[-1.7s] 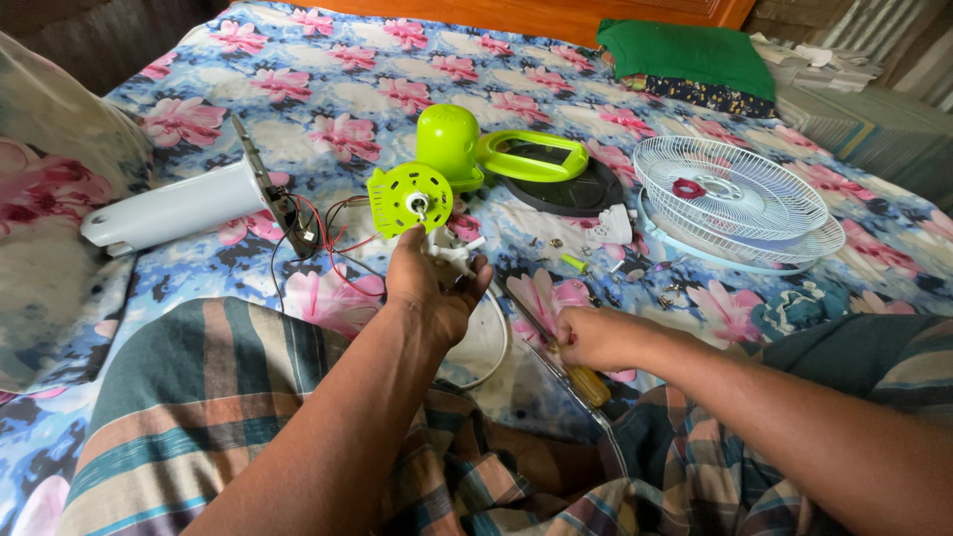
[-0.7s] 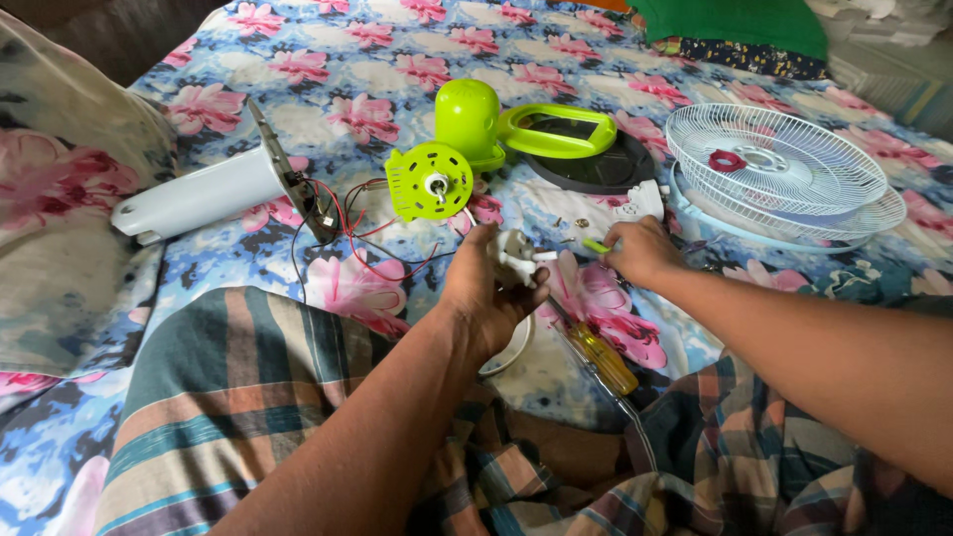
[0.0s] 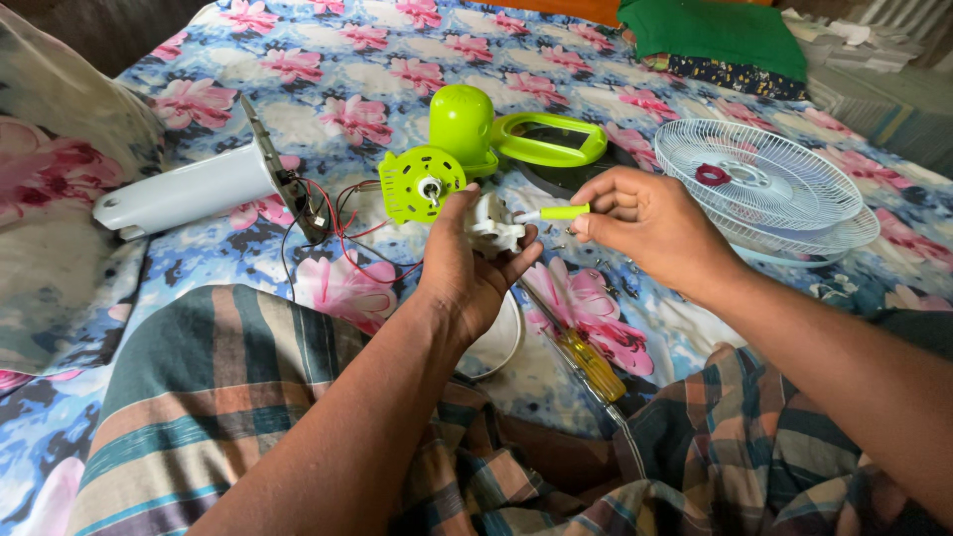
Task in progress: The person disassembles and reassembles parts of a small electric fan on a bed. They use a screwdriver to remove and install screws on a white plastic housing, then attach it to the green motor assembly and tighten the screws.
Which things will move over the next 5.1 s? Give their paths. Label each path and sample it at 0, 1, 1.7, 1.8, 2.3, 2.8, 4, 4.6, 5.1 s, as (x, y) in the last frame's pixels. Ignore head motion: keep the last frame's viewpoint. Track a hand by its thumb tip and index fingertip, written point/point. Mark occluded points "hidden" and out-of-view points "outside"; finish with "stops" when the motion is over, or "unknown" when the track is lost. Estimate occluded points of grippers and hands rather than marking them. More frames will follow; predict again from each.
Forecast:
white plastic gearbox housing: (493, 226) (500, 217) (501, 214) (501, 214) (505, 217) (502, 212) (504, 210) (506, 209) (503, 199)
small green plastic knob: (564, 213) (564, 225) (562, 233) (563, 228) (561, 253) (564, 244) (569, 238) (572, 242) (568, 231)
left hand: (470, 187)/(502, 199) (490, 179)/(482, 184) (496, 180)/(483, 182) (494, 176)/(485, 179) (506, 181)/(494, 183) (503, 176)/(491, 184) (494, 171)/(499, 171) (493, 168)/(504, 169) (492, 159)/(495, 163)
right hand: (580, 225)/(575, 207) (573, 230)/(561, 229) (565, 224)/(556, 246) (567, 235)/(564, 234) (557, 234)/(559, 258) (560, 228)/(551, 259) (559, 219)/(544, 249) (560, 219)/(555, 251) (559, 214)/(555, 246)

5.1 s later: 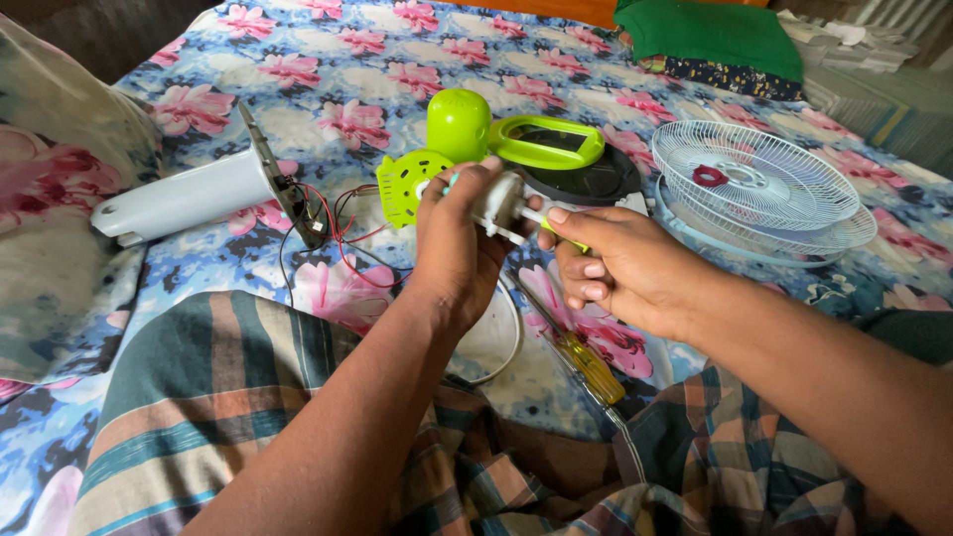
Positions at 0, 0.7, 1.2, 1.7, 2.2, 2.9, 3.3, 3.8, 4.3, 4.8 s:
white plastic gearbox housing: (500, 203) (509, 202) (500, 205) (499, 206) (496, 203) (507, 206) (504, 208) (509, 203) (569, 257) (565, 227)
small green plastic knob: (564, 234) (572, 238) (563, 233) (562, 234) (557, 226) (565, 239) (564, 245) (584, 211) (606, 190) (608, 175)
left hand: (489, 163)/(492, 166) (501, 165)/(497, 165) (488, 165)/(490, 166) (488, 169)/(487, 167) (483, 164)/(485, 164) (501, 170)/(489, 164) (502, 172)/(484, 162) (489, 171)/(508, 181) (525, 202)/(566, 242) (584, 228)/(567, 212)
right hand: (556, 217)/(552, 249) (561, 215)/(556, 245) (558, 230)/(551, 256) (563, 226)/(552, 251) (560, 224)/(553, 243) (559, 222)/(552, 250) (551, 229)/(545, 259) (558, 224)/(565, 216) (601, 181)/(602, 193) (616, 176)/(588, 160)

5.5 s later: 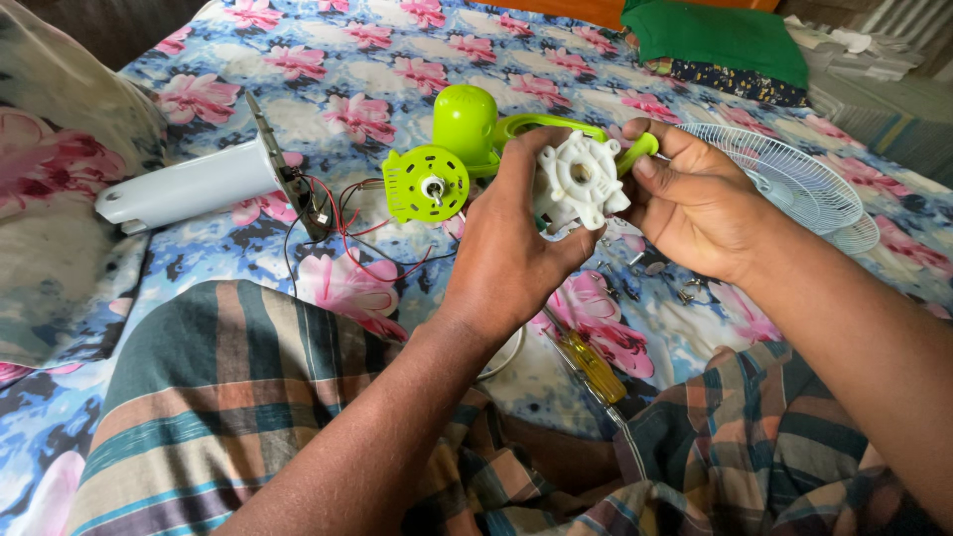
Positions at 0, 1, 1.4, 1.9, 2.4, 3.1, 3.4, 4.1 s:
white plastic gearbox housing: (578, 180) (574, 179) (573, 178) (568, 177) (574, 183) (596, 187) (584, 188) (580, 187)
left hand: (589, 233)/(553, 132) (584, 228)/(556, 125) (583, 224)/(553, 125) (582, 226)/(549, 131) (592, 232)/(555, 141) (629, 224)/(566, 147) (624, 217)/(561, 144) (614, 222)/(559, 137)
right hand: (642, 162)/(628, 136) (640, 150)/(625, 141) (648, 148)/(630, 127) (647, 139)/(627, 117) (648, 132)/(628, 128) (658, 121)/(634, 121) (655, 121)/(636, 113) (644, 138)/(621, 124)

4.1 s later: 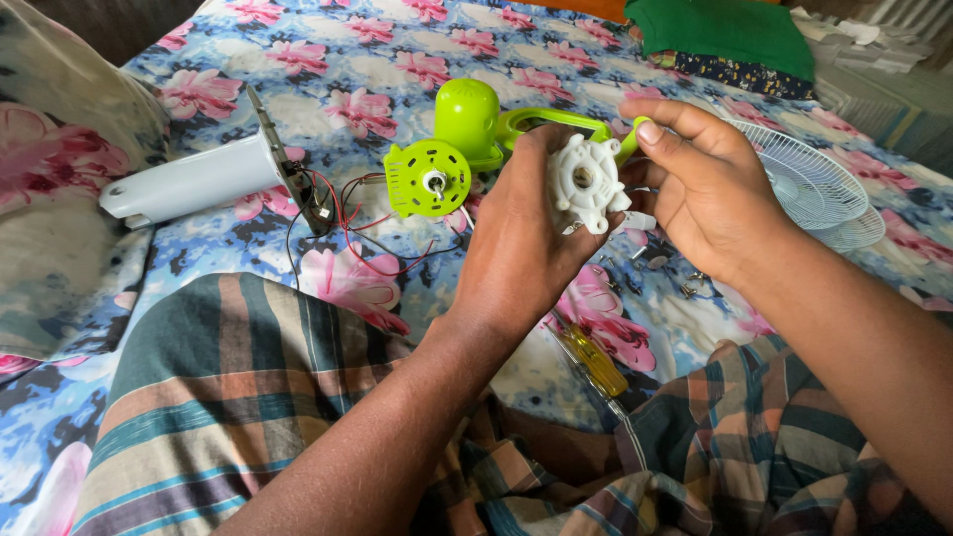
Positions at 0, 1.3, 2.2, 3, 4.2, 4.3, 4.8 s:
white plastic gearbox housing: (585, 182) (585, 180) (577, 183) (573, 186) (607, 192) (597, 200) (593, 198)
left hand: (619, 218)/(564, 130) (626, 216)/(556, 132) (626, 218)/(554, 135) (614, 225)/(548, 140) (642, 224)/(579, 149) (632, 228)/(575, 153) (620, 230)/(569, 152)
right hand: (650, 131)/(627, 117) (661, 117)/(642, 113) (659, 120)/(652, 111) (648, 138)/(645, 129) (663, 119)/(657, 115) (654, 127)/(639, 128) (642, 137)/(618, 143)

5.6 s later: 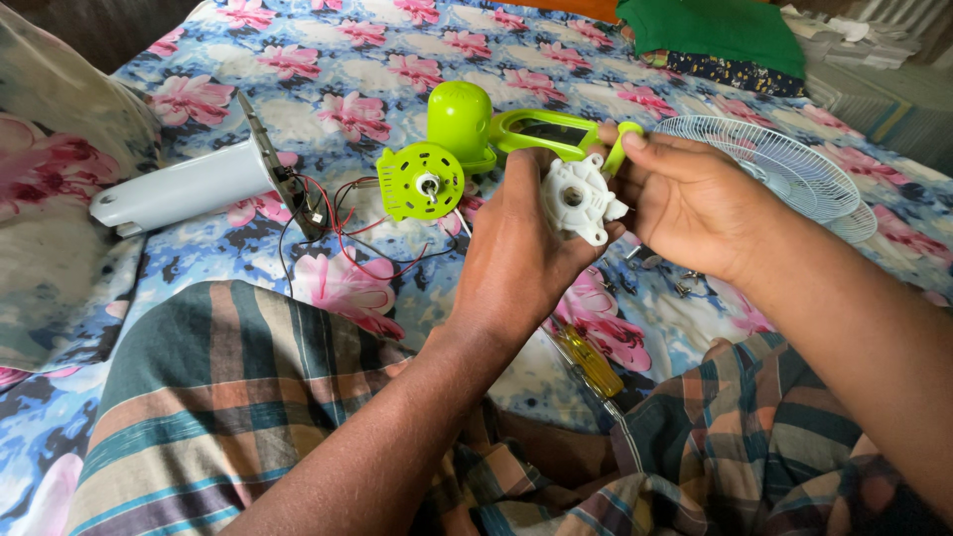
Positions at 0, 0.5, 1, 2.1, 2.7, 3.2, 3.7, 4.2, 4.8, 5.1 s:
small green plastic knob: (619, 147) (623, 149) (615, 150) (610, 154) (622, 153) (627, 151) (624, 158) (622, 164) (622, 164) (633, 129)
left hand: (619, 229)/(551, 154) (618, 229)/(553, 155) (611, 229)/(551, 155) (607, 228)/(541, 152) (607, 225)/(556, 147) (607, 227)/(560, 150) (579, 233)/(564, 166) (587, 235)/(563, 159) (592, 234)/(567, 152) (616, 222)/(548, 142)
right hand: (634, 137)/(605, 136) (635, 143)/(608, 133) (638, 137)/(607, 132) (625, 149)/(615, 136) (640, 126)/(616, 142) (648, 116)/(631, 135) (619, 160)/(596, 156) (624, 161)/(608, 162) (627, 139)/(601, 146) (635, 132)/(617, 123)

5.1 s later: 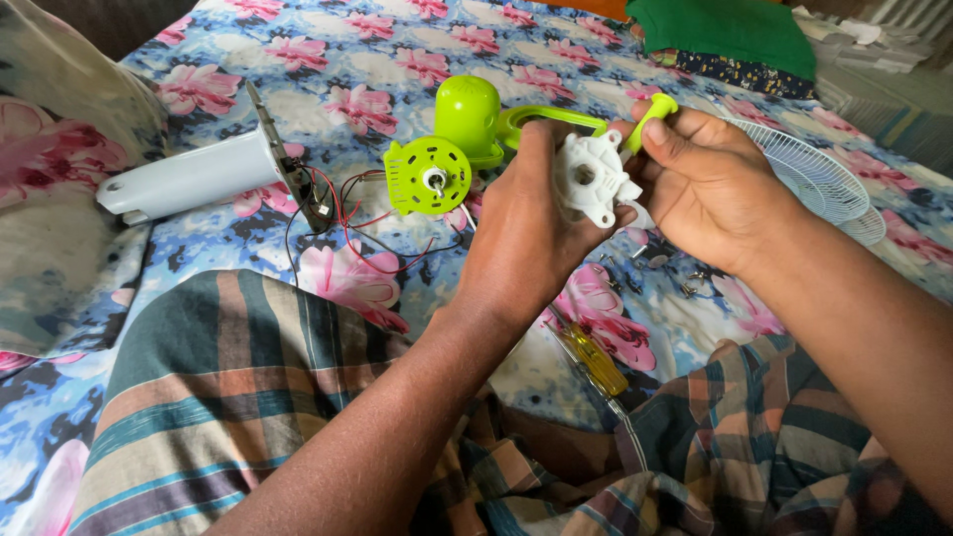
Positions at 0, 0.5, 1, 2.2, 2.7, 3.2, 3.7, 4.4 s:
white plastic gearbox housing: (593, 177) (600, 181) (595, 180) (548, 200) (547, 197) (560, 228) (552, 207) (543, 210)
small green plastic knob: (649, 121) (658, 121) (647, 125) (611, 201) (619, 203) (620, 250) (604, 217) (608, 205)
left hand: (630, 214)/(565, 131) (636, 219)/(573, 135) (634, 218)/(567, 133) (574, 250)/(555, 163) (571, 245)/(554, 167) (571, 278)/(563, 183) (574, 258)/(553, 181) (573, 263)/(541, 180)
right hand: (652, 124)/(634, 115) (653, 117)/(648, 122) (656, 125)/(633, 112) (611, 198)/(603, 219) (601, 219)/(588, 216) (602, 225)/(608, 263) (614, 202)/(604, 227) (613, 205)/(604, 216)

